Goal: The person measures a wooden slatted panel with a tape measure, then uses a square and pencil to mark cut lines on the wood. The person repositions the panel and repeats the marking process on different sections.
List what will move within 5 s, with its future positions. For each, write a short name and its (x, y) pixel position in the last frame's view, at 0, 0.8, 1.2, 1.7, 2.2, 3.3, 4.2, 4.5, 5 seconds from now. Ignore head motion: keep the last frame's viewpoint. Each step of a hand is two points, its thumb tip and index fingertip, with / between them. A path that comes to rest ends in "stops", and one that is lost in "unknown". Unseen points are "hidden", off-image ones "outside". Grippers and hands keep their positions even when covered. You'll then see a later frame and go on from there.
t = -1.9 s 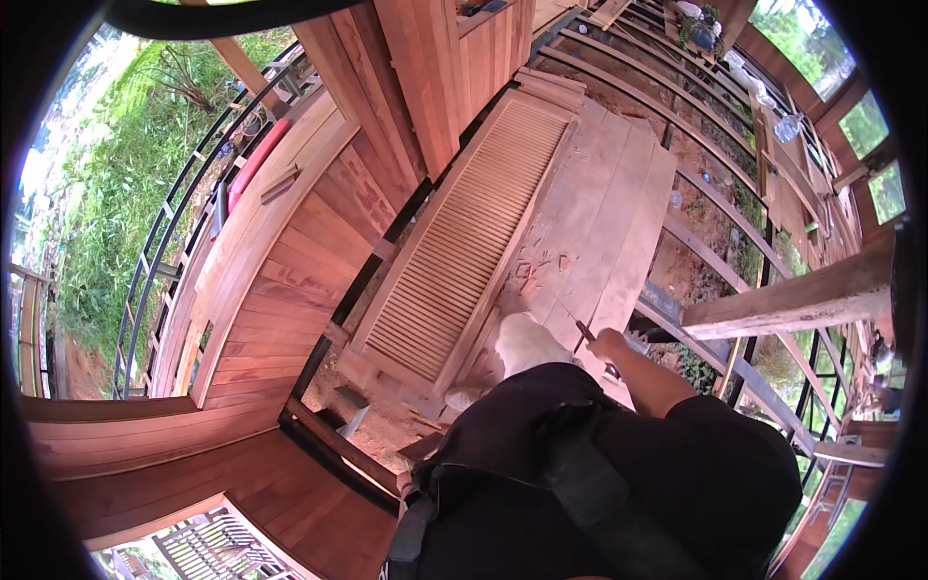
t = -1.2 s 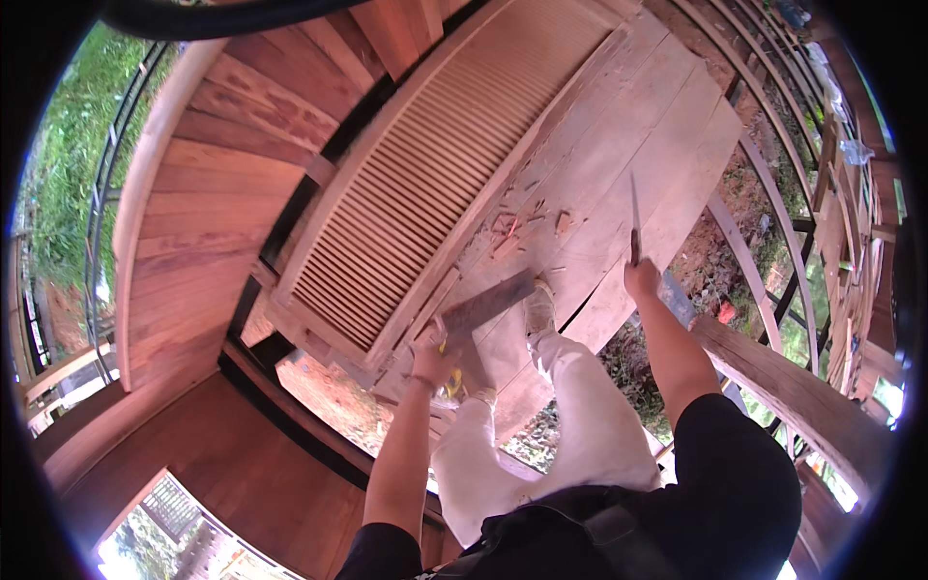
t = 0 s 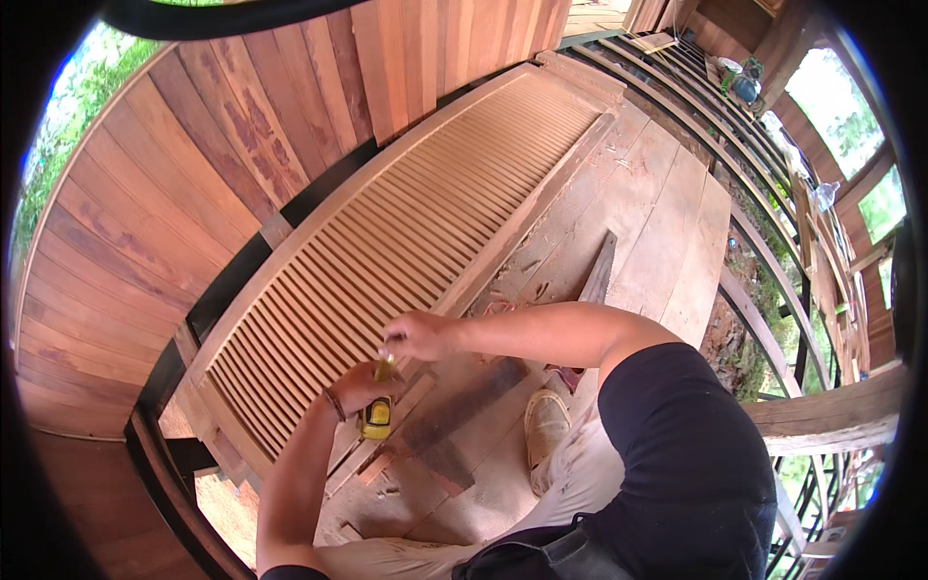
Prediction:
yellow tape measure: (377, 418) (362, 398) (371, 416) (410, 397) (365, 437) stops
left hand: (401, 387)/(397, 386) (367, 360)/(375, 370) (388, 395)/(382, 404) (417, 359)/(425, 375) (386, 404)/(388, 416) (388, 405)/(390, 418) (389, 404)/(392, 414) (387, 403)/(389, 415) (373, 401)/(373, 418)
right hand: (381, 344)/(394, 344) (371, 303)/(373, 315) (489, 228)/(491, 234) (433, 276)/(441, 276) (501, 236)/(497, 243) (521, 234)/(519, 241) (517, 227)/(516, 236) (513, 227)/(511, 234) (505, 233)/(508, 236)

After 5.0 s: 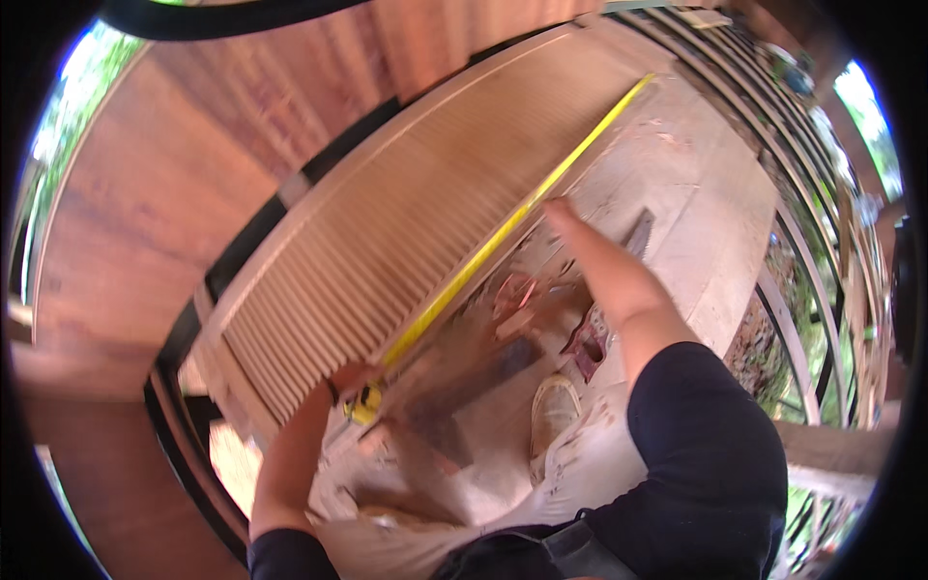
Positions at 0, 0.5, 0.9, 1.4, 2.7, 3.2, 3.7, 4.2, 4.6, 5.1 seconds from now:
yellow tape measure: (362, 403) (349, 428) (343, 430) (338, 433) stops
short dark pencil: hidden hidden (418, 280) (412, 281) (399, 308) stops
left hand: (374, 373)/(375, 389) (355, 389)/(343, 405) (345, 390)/(333, 406) (348, 395)/(333, 409) stops
right hand: (527, 204)/(530, 208) (465, 247)/(465, 244) (416, 290)/(409, 282) (404, 295)/(413, 295) (397, 321)/(398, 318) stops

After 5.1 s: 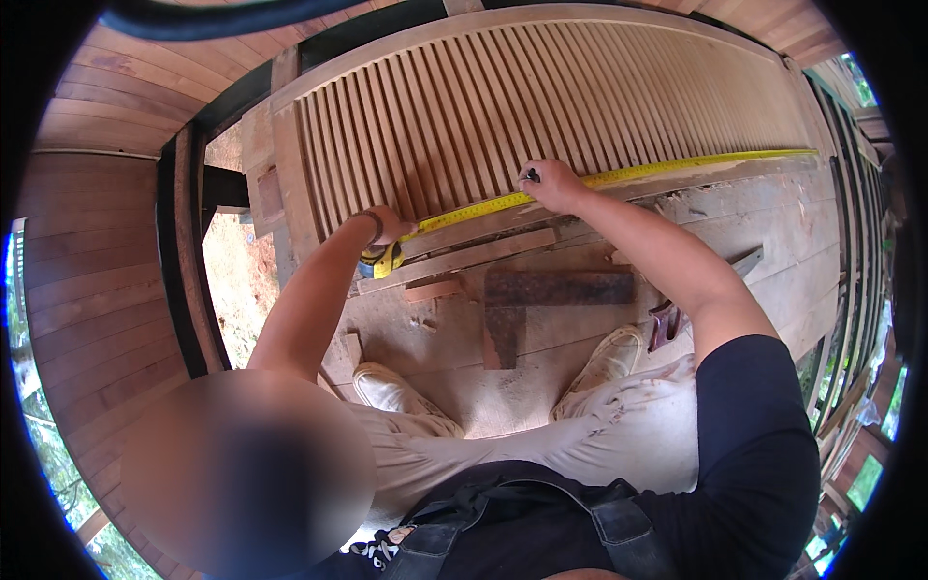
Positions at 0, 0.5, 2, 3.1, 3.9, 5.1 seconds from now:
yellow tape measure: (381, 260) (381, 257) (356, 223) (366, 167) (334, 158) (328, 150)
short dark pencil: (531, 175) (583, 152) hidden (652, 65) (616, 59) (601, 62)
left hand: (419, 231)/(387, 233) (419, 231)/(387, 232) (370, 188)/(367, 198) (338, 150)/(330, 165) (347, 125)/(336, 140) (353, 115)/(342, 130)
right hand: (520, 181)/(525, 179) (575, 151)/(575, 145) (650, 133)/(666, 129) (667, 47)/(655, 47) (630, 36)/(617, 38) (611, 42)/(602, 43)

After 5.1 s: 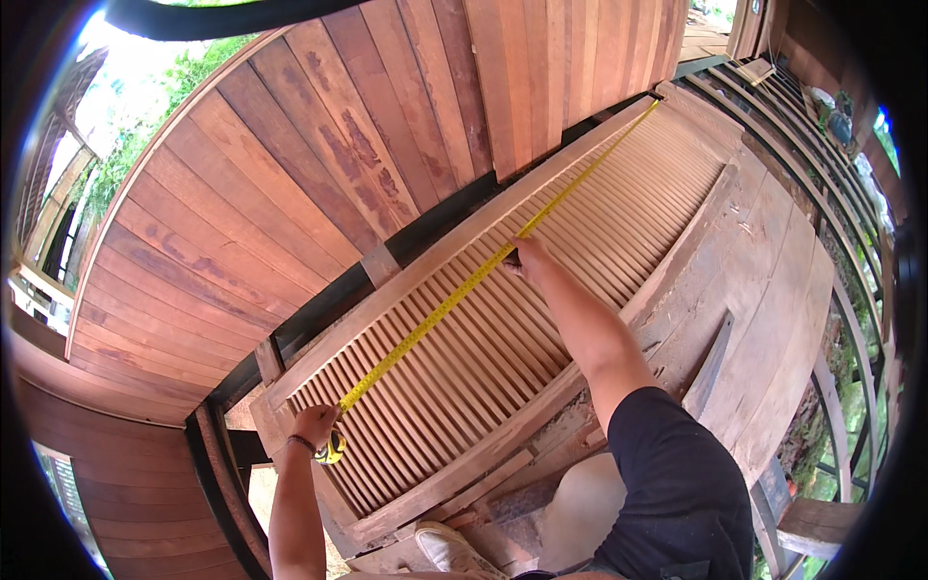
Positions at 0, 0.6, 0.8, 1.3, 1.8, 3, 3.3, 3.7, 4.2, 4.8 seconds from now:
yellow tape measure: (331, 447) (325, 444) (326, 420) (337, 377) stops
short dark pencil: (512, 260) (508, 256) (506, 278) (519, 346) (437, 279) (407, 282) (403, 283) stops
left hand: (338, 409)/(335, 420) (338, 400)/(335, 405) (332, 380)/(317, 380) (340, 349)/(319, 335) (343, 354)/(324, 339) (345, 356)/(327, 340) unknown
right hand: (511, 235)/(505, 239) (511, 234)/(508, 240) (501, 278)/(499, 279) (511, 349)/(511, 348) (424, 292)/(433, 288) (402, 289)/(405, 287) (397, 293)/(402, 290) (397, 293)/(402, 290) (397, 294)/(401, 291) (401, 292)/(397, 282)

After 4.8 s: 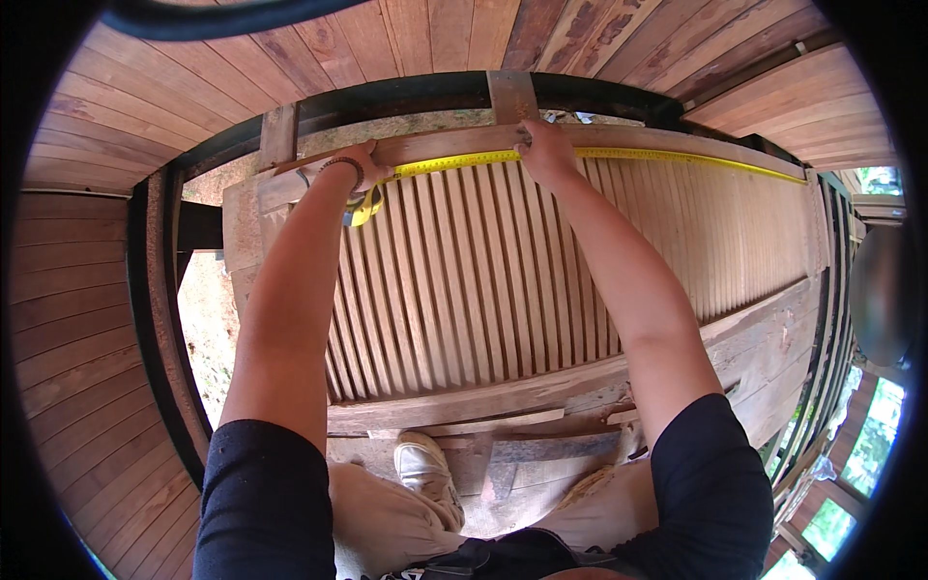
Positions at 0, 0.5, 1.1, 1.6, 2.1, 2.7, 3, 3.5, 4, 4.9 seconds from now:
yellow tape measure: (364, 206) (368, 207) (367, 206) (365, 206) (366, 206) (367, 207) (347, 202) (421, 309) (551, 433) hidden
dark wooden try square: (542, 449) (542, 449) (542, 449) (542, 449) (542, 449) (542, 449) (542, 449) (542, 449) (542, 449) (558, 471)
short dark pencil: (523, 138) (538, 125) (528, 134) (524, 135) (521, 134) (531, 131) (636, 260) (653, 409) (574, 414) (614, 417)
right hand: (519, 142)/(520, 127) (521, 126)/(525, 118) (511, 144)/(516, 138) (514, 144)/(514, 139) (514, 142)/(514, 139) (524, 135)/(526, 131) (632, 263)/(623, 249) (647, 419)/(647, 405) (574, 448)/(571, 417) (623, 450)/(623, 423)

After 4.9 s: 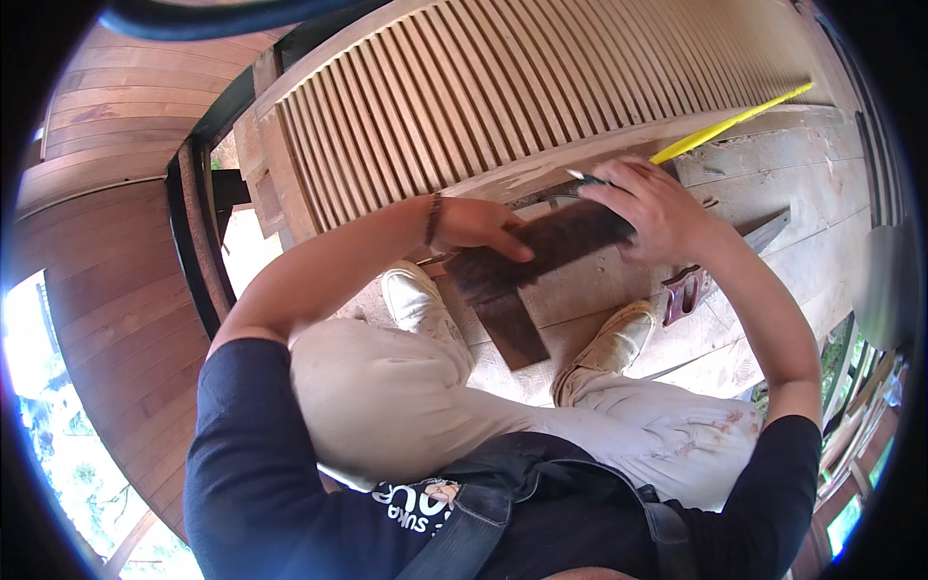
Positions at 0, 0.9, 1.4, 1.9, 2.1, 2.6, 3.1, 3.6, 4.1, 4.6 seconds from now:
dark wooden try square: (529, 251) (333, 167) (456, 170) (481, 166) (485, 165) (458, 195) (460, 186) (473, 171) (479, 166) (484, 165)
short dark pencil: (587, 178) (589, 228) (553, 223) (518, 219) (528, 209) (497, 215) (542, 201) (562, 189) (568, 189) (570, 187)
left hand: (529, 248)/(530, 244) (321, 164)/(333, 166) (427, 173)/(433, 170) (452, 255)/(454, 200) (466, 255)/(463, 200) (427, 230)/(436, 214) (491, 278)/(479, 199) (498, 258)/(485, 183) unknown
right hand: (625, 236)/(594, 176) (593, 262)/(582, 231) (446, 223)/(462, 199) (501, 238)/(518, 210) (502, 234)/(519, 206) (508, 246)/(498, 215) (547, 246)/(537, 203) (553, 236)/(555, 190) (561, 233)/(563, 190) (565, 231)/(567, 188)

